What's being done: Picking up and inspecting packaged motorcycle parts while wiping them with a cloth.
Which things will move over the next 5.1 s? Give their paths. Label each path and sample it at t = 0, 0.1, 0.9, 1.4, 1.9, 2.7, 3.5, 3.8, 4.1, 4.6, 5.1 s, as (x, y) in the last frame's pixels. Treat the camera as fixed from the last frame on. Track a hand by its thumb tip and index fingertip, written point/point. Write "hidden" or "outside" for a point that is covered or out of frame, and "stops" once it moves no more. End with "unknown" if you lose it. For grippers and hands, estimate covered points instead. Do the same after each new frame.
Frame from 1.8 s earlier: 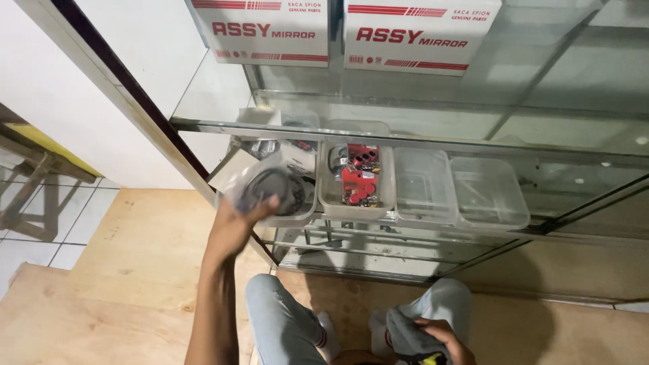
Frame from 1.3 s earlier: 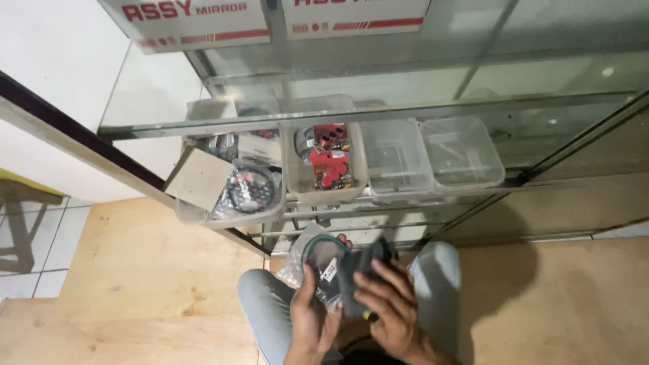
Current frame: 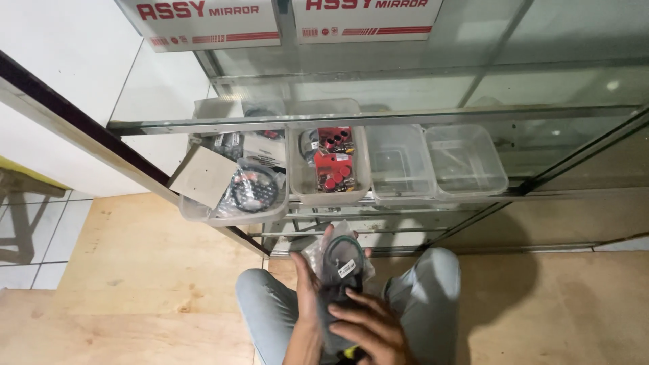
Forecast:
bagged green-edged ring seal with white label: (342, 262) (340, 264) (344, 254) (339, 266) (328, 260) (314, 258) (341, 255) (339, 254) (346, 269) (347, 261) (350, 262)
gray and yellow cloth: (340, 319) (365, 295) (336, 287) (337, 322) (338, 280) (345, 334) (395, 257) (334, 300) (365, 242) (339, 301) (348, 291)
left hand: (289, 255)/(331, 226) (288, 255)/(331, 225) (298, 250)/(343, 228) (286, 240)/(344, 233) (295, 243)/(338, 229) (282, 246)/(310, 228) (295, 262)/(323, 224) (286, 258)/(322, 226) (303, 250)/(355, 239) (307, 251)/(342, 233) (305, 261)/(358, 259)
right hand: (355, 363)/(334, 330) (373, 328)/(359, 303) (342, 313)/(326, 297) (328, 360)/(328, 351) (348, 322)/(332, 315) outside/(346, 342) (391, 278)/(388, 253) (353, 328)/(327, 303) (382, 264)/(358, 235) (342, 351)/(324, 340) (352, 336)/(338, 328)

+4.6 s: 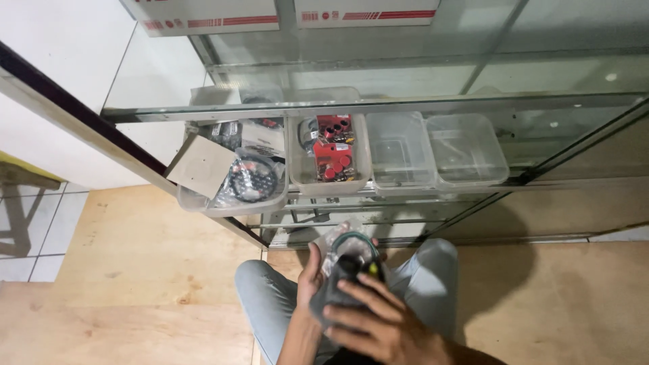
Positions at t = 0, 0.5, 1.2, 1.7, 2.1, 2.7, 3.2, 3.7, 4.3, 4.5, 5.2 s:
bagged green-edged ring seal with white label: (351, 252) (354, 253) (359, 255) (343, 257) (345, 271) (339, 269) (340, 276) (338, 273) (352, 289) (356, 301) (328, 262)
gray and yellow cloth: (343, 292) (352, 282) (347, 288) (345, 300) (397, 252) (400, 238) (363, 262) (352, 265) (364, 309) (387, 296) (367, 272)
left hand: (311, 242)/(346, 224) (309, 252)/(361, 251) (305, 249)/(363, 251) (317, 250)/(343, 244) (313, 253)/(347, 247) (304, 255)/(333, 233) (297, 259)/(357, 255) (292, 262)/(351, 260) (344, 299)/(354, 245) (316, 281)/(353, 270) (308, 267)/(311, 233)
right hand: (345, 341)/(328, 331) (355, 327)/(341, 319) (340, 323)/(332, 321) (345, 344)/(338, 339) (400, 264)/(391, 260) (407, 252)/(393, 243) (360, 276)/(349, 279) (346, 287)/(337, 287) (384, 316)/(361, 302) (367, 307)/(362, 311) (351, 300)/(350, 304)

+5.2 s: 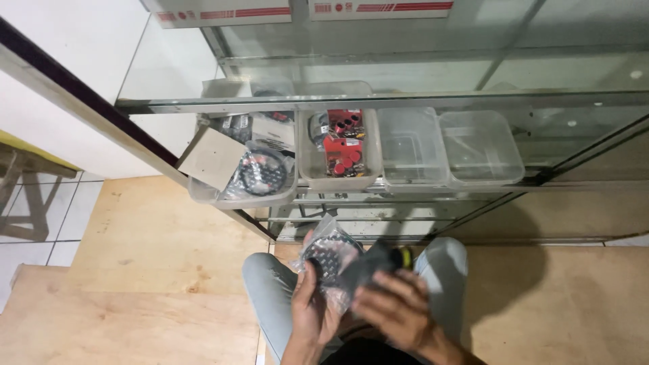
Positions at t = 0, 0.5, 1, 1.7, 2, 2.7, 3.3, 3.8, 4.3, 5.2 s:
bagged green-edged ring seal with white label: (331, 260) (342, 250) (346, 250) (342, 282) (347, 276) (349, 262) (343, 261) (328, 265) (330, 264) (331, 253)
gray and yellow cloth: (370, 270) (342, 290) (343, 286) (356, 261) (388, 238) (349, 304) (344, 296) (384, 294) (369, 311) (396, 271)
left hand: (311, 264)/(314, 230) (302, 255)/(338, 250) (313, 255)/(334, 233) (313, 267)/(339, 255) (311, 265)/(342, 258) (292, 257)/(341, 239) (299, 267)/(339, 263) (316, 263)/(316, 237) (314, 261)/(316, 239) (309, 256)/(327, 241)
right hand: (354, 298)/(353, 302) (351, 308)/(328, 300) (343, 301)/(333, 300) (352, 279)/(349, 271) (379, 253)/(380, 237) (350, 336)/(341, 331) (344, 327)/(332, 322) (403, 310)/(396, 273) (380, 311)/(368, 286) (409, 272)/(406, 239)

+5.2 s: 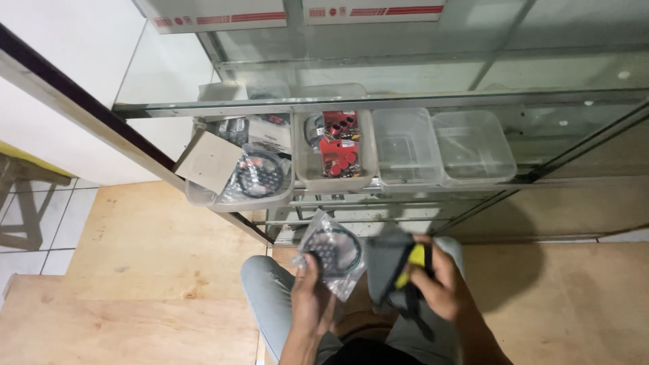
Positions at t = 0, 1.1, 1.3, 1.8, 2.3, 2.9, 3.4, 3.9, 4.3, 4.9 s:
bagged green-edged ring seal with white label: (331, 253) (325, 251) (326, 253) (333, 251) (336, 256) (338, 250) (338, 249) (335, 259) (337, 262) (342, 261)
gray and yellow cloth: (396, 271) (390, 285) (368, 270) (364, 257) (356, 256) (347, 276) (340, 279) (375, 240) (385, 228) (403, 295)
left hand: (308, 256)/(327, 242) (321, 274)/(316, 259) (332, 272)/(330, 262) (299, 267)/(331, 240) (303, 262)/(327, 230) (307, 259)/(325, 233) (303, 262)/(324, 238) (319, 259)/(339, 242) (314, 264)/(337, 251) (310, 260)/(333, 233)
right hand: (409, 271)/(405, 238) (400, 285)/(394, 264) (375, 276)/(370, 261) (370, 258)/(377, 228) (362, 274)/(357, 251) (342, 298)/(335, 296) (336, 300)/(333, 301) (383, 255)/(370, 242) (391, 235)/(378, 230) (416, 288)/(398, 278)

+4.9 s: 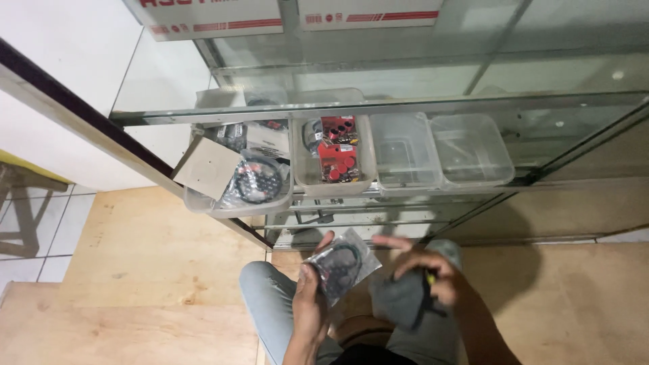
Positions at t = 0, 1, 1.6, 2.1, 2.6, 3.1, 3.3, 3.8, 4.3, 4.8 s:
bagged green-edged ring seal with white label: (341, 265) (344, 265) (344, 265) (349, 260) (346, 270) (337, 266) (336, 272) (329, 269) (331, 277) (335, 264)
gray and yellow cloth: (402, 297) (360, 300) (359, 287) (352, 286) (356, 277) (347, 318) (376, 271) (391, 269) (394, 308) (341, 309)
left hand: (308, 263)/(331, 237) (320, 264)/(334, 229) (318, 260)/(346, 237) (304, 262)/(356, 264) (313, 261)/(361, 267) (312, 256)/(327, 231) (315, 261)/(327, 232) (319, 268)/(330, 242) (323, 274)/(332, 249) (288, 263)/(339, 258)
right hand: (415, 290)/(396, 280) (359, 336)/(351, 333) (356, 315)/(347, 314) (346, 320)/(337, 322) (352, 305)/(345, 304) (349, 350)/(343, 338) (371, 291)/(370, 285) (402, 275)/(408, 242) (405, 305)/(397, 269) (346, 340)/(338, 327)

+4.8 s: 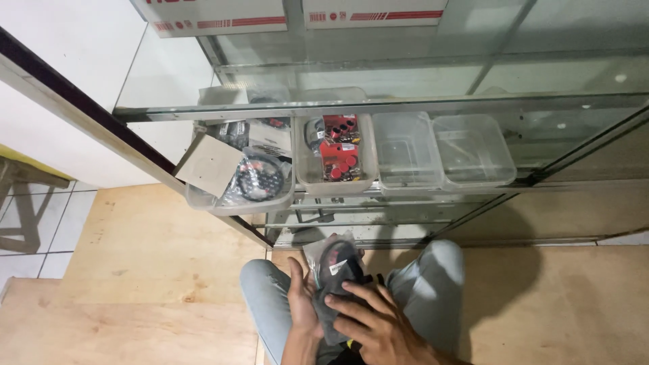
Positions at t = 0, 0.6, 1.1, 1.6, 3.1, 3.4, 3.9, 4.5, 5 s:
bagged green-edged ring seal with white label: (336, 264) (335, 268) (332, 175) (343, 144) (332, 148) stops
bubble-wrapped black ring seal: (257, 179) (257, 179) (257, 179) (257, 179) (312, 260) (304, 254) (306, 247) (319, 250) (322, 251)
gray and yellow cloth: (341, 308) (355, 299) (409, 293) (416, 286) (357, 255) (326, 321) (325, 307) (329, 306) (329, 295)
left hand: (288, 262)/(339, 257) (304, 263)/(325, 252) (329, 175)/(293, 148) (336, 135)/(315, 137) (310, 265)/(319, 246) (293, 261)/(310, 246) (258, 263)/(290, 221) (276, 261)/(305, 226) (284, 251)/(320, 223)
right hand: (345, 339)/(338, 327) (359, 318)/(346, 318) (412, 309)/(411, 291) (428, 294)/(417, 283) (362, 277)/(353, 265) (337, 339)/(334, 332) (333, 343)/(323, 316) (339, 344)/(326, 315) (346, 327)/(319, 313)

